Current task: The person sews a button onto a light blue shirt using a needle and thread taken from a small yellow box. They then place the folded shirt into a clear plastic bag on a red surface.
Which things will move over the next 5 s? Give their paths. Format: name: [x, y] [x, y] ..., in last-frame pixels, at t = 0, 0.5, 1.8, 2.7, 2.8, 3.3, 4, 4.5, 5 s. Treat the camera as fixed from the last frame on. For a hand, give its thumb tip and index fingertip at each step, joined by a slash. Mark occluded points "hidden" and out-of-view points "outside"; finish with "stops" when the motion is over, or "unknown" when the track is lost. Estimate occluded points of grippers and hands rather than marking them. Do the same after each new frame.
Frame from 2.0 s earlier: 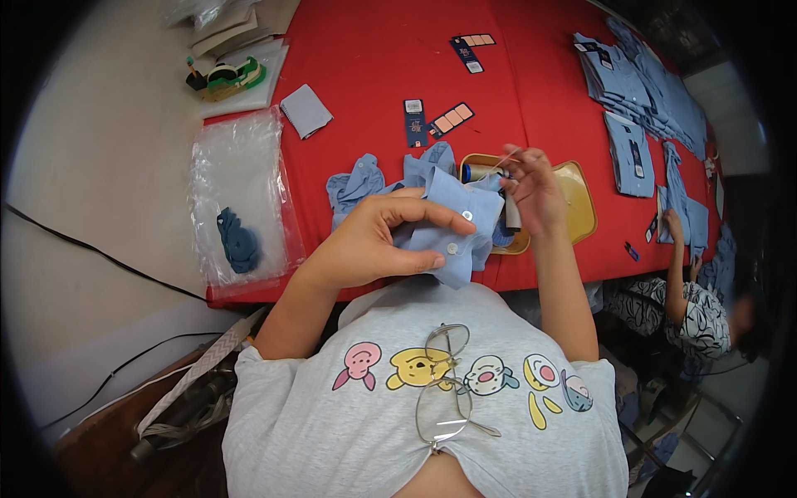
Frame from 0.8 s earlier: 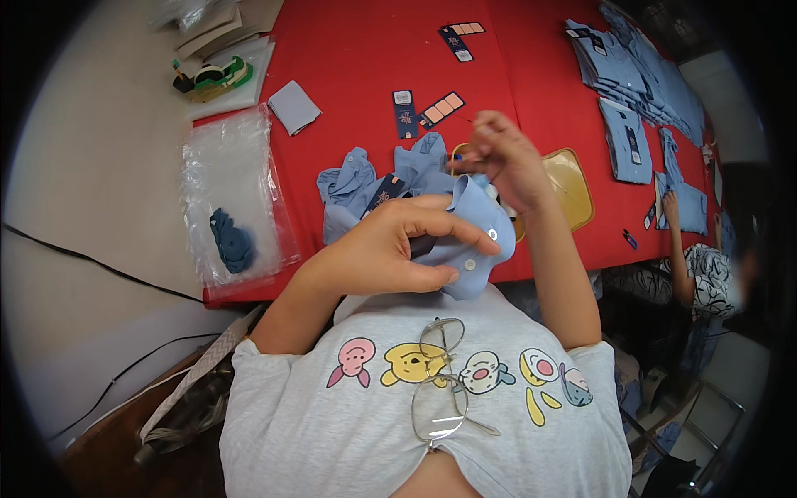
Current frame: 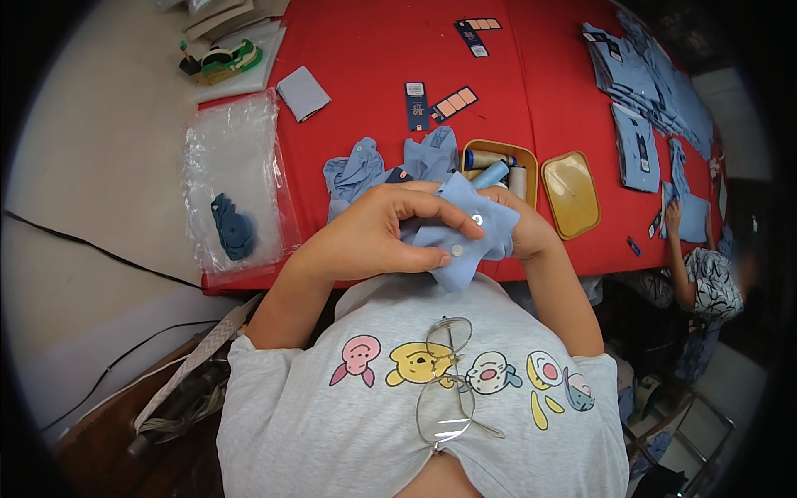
light blue buttoned shirt: [438, 214] [440, 216] [439, 214] [437, 215] [437, 215] [435, 215] [436, 213] [436, 207] [426, 200]
left hand: [443, 264]/[471, 237] [446, 264]/[472, 232] [452, 256]/[470, 225] [452, 254]/[471, 224] [453, 254]/[472, 224] [453, 247]/[470, 217] [453, 239]/[469, 212] [454, 228]/[470, 202] [454, 223]/[465, 188]
right hand: [466, 226]/[448, 215] [476, 224]/[457, 213] [479, 223]/[454, 212] [481, 218]/[456, 207] [482, 219]/[456, 208] [477, 228]/[460, 200] [476, 229]/[461, 192] [476, 214]/[468, 189] [477, 218]/[476, 207]

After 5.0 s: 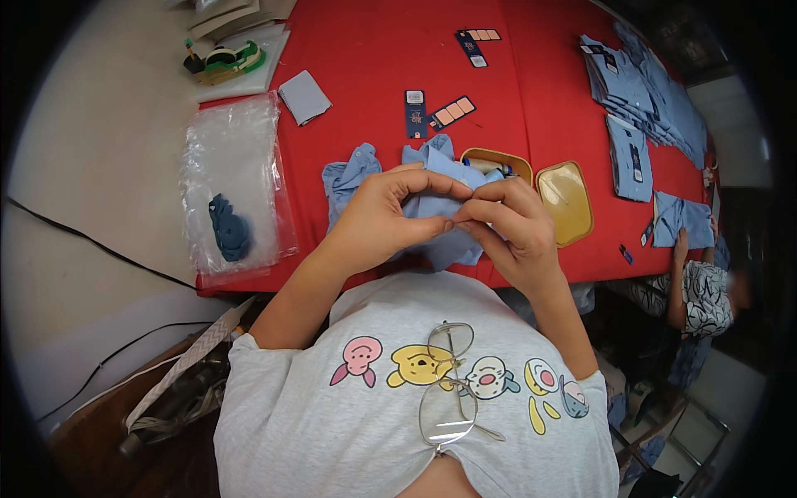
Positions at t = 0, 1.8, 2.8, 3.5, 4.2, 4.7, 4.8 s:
light blue buttoned shirt: [423, 205] [418, 200] [417, 202] [415, 208] [412, 208] [405, 205] [405, 205]
sewing needle with thread: [453, 220] hidden hidden [485, 216] [471, 182] [440, 188] [440, 188]
left hand: [450, 228]/[462, 194] [443, 217]/[455, 181] [419, 191]/[428, 185] [428, 200]/[428, 192] [422, 193]/[417, 185] stops
right hand: [473, 223]/[473, 213] [458, 210]/[447, 197] [427, 265]/[423, 249] [539, 179]/[524, 176] [495, 193]/[490, 179] [461, 202]/[456, 190] [461, 201]/[456, 190]

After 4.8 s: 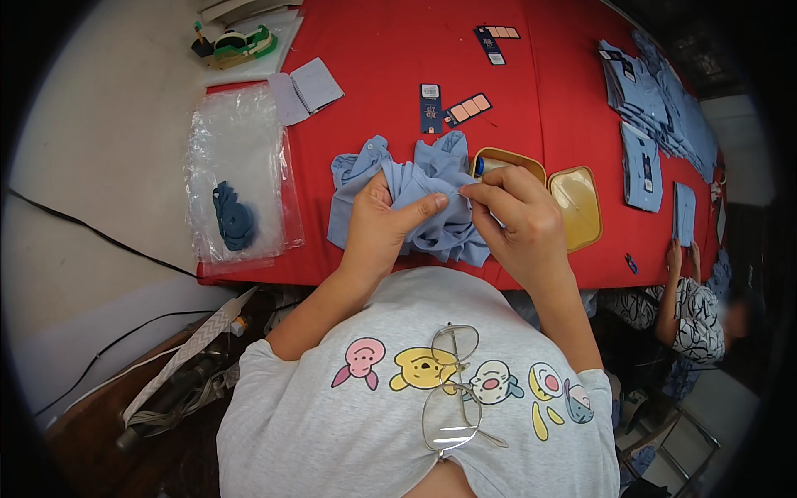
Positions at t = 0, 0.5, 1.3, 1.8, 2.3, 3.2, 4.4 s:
sewing needle with thread: [458, 189] [458, 188] [448, 205] [468, 194] [487, 183] [465, 163] [721, 199]
right hand: [479, 204]/[476, 193] [479, 200]/[474, 189] [470, 215]/[464, 202] [461, 222]/[460, 209] [508, 195]/[506, 190] [468, 199]/[466, 172] [715, 220]/[715, 206]

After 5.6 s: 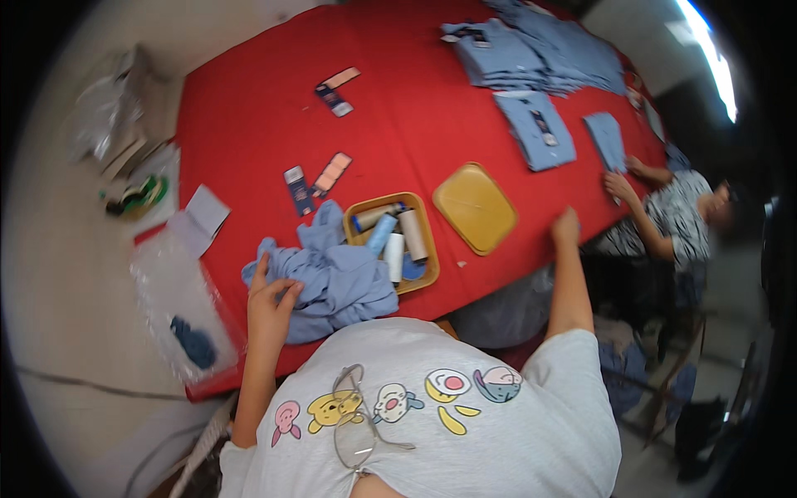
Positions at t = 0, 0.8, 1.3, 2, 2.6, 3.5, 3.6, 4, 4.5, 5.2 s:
light blue buttoned shirt: [326, 276] [297, 300] stops
sewing needle with thread: hidden [269, 239] [265, 240] [267, 253] [424, 245] hidden hidden hidden hidden hidden
blue thread snips: hidden [423, 188] [304, 269] [446, 197] [445, 252] stops
left hand: [296, 289]/[291, 286] [260, 244]/[265, 238] [257, 248]/[264, 241] [262, 260]/[268, 252] [422, 260]/[422, 251] [376, 244]/[364, 239] [376, 245]/[365, 240] [378, 245]/[367, 240] [377, 247]/[366, 240] [379, 237]/[384, 215]
right hand: [551, 211]/[556, 203] [428, 197]/[423, 191] [299, 283]/[310, 273] [433, 207]/[437, 209] [449, 234]/[439, 247] [394, 219]/[392, 216] [396, 221]/[393, 217] [398, 224]/[392, 221] [403, 210]/[400, 195] [515, 202]/[519, 198]

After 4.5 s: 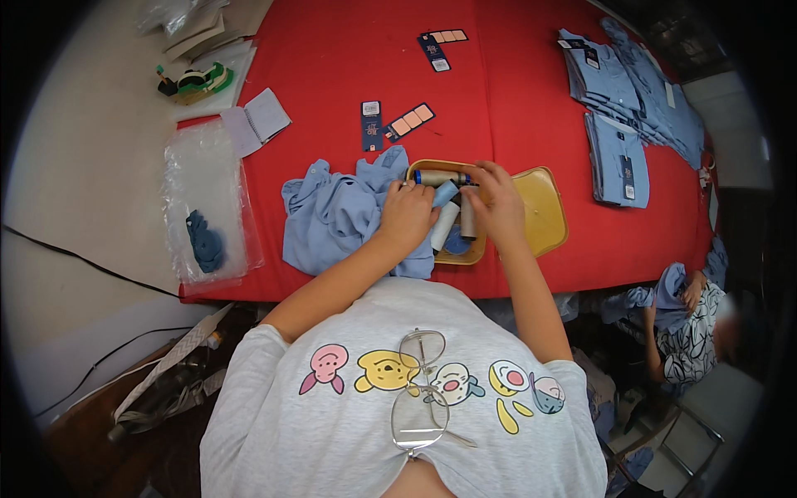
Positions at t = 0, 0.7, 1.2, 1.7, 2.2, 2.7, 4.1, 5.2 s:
light blue buttoned shirt: [342, 214] [342, 214] [347, 233] [318, 248] [275, 254] [275, 254] [625, 313] [681, 234]
yellow plastic box: [448, 212] [448, 212] [448, 212] [448, 212] [445, 212] [353, 75] [284, 52] [284, 52]
yellow box lid with printed label: [538, 210] [541, 206] [456, 210] [443, 214] [443, 210] [352, 71] [280, 48] [280, 48]
left hand: [437, 211]/[430, 200] [443, 202]/[457, 184] [341, 285]/[350, 270] [327, 248]/[327, 228] [422, 216]/[407, 205] [325, 87]/[326, 95] [245, 188]/[266, 157] [698, 249]/[697, 216]
right hand: [478, 186]/[481, 171] [579, 228]/[583, 226] [425, 248]/[418, 228] [435, 224]/[451, 195] [473, 210]/[494, 188] [441, 216]/[455, 190] [698, 345]/[708, 321] [626, 225]/[625, 175]

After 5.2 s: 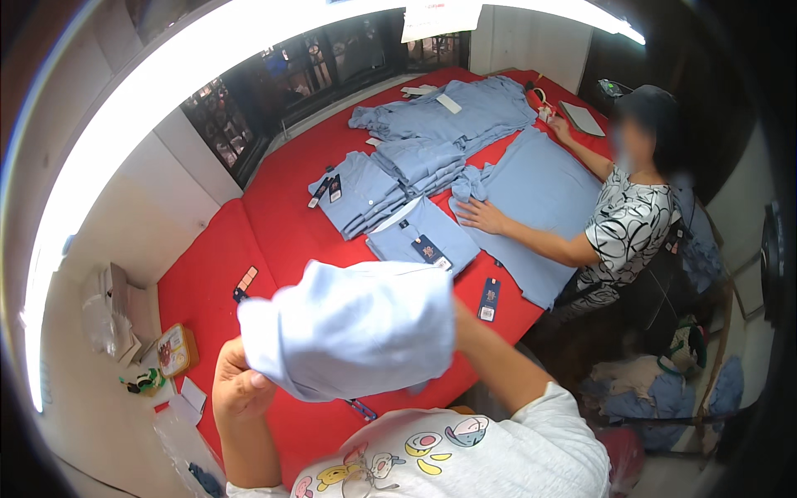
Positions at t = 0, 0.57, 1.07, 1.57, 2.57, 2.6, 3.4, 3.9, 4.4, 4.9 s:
light blue buttoned shirt: [355, 327] [485, 146] [483, 96] hidden hidden hidden hidden hidden hidden hidden
blue thread snips: [361, 408] [361, 408] [361, 408] [361, 408] [375, 402] [374, 405] [300, 396] [189, 354] [166, 362] hidden
navy and peach clothing tag pair: [253, 368] [253, 368] [253, 368] [253, 368] [248, 312] [244, 309] stops
small spiral notebook: [188, 402] [188, 402] [188, 402] [188, 402] [188, 402] [188, 402] [198, 386] stops
clear plastic bag: hidden hidden hidden hidden [194, 459] [194, 459] [194, 459] [194, 459] [224, 430] [330, 370]
left hand: [251, 388]/[274, 345] [290, 333]/[296, 326] [284, 338]/[290, 332] [291, 399]/[293, 393] [278, 333]/[262, 318] [274, 323]/[259, 308] [194, 379]/[183, 371] [212, 451]/[196, 448] [181, 457]/[175, 447] [309, 430]/[312, 414]
right hand: [373, 341]/[366, 290] [513, 85]/[504, 83] [462, 119]/[472, 114] [398, 345]/[393, 334] [394, 400]/[397, 393] [394, 403]/[398, 396] [322, 381]/[325, 384] [205, 341]/[205, 336] [218, 417]/[214, 408] [349, 367]/[341, 356]

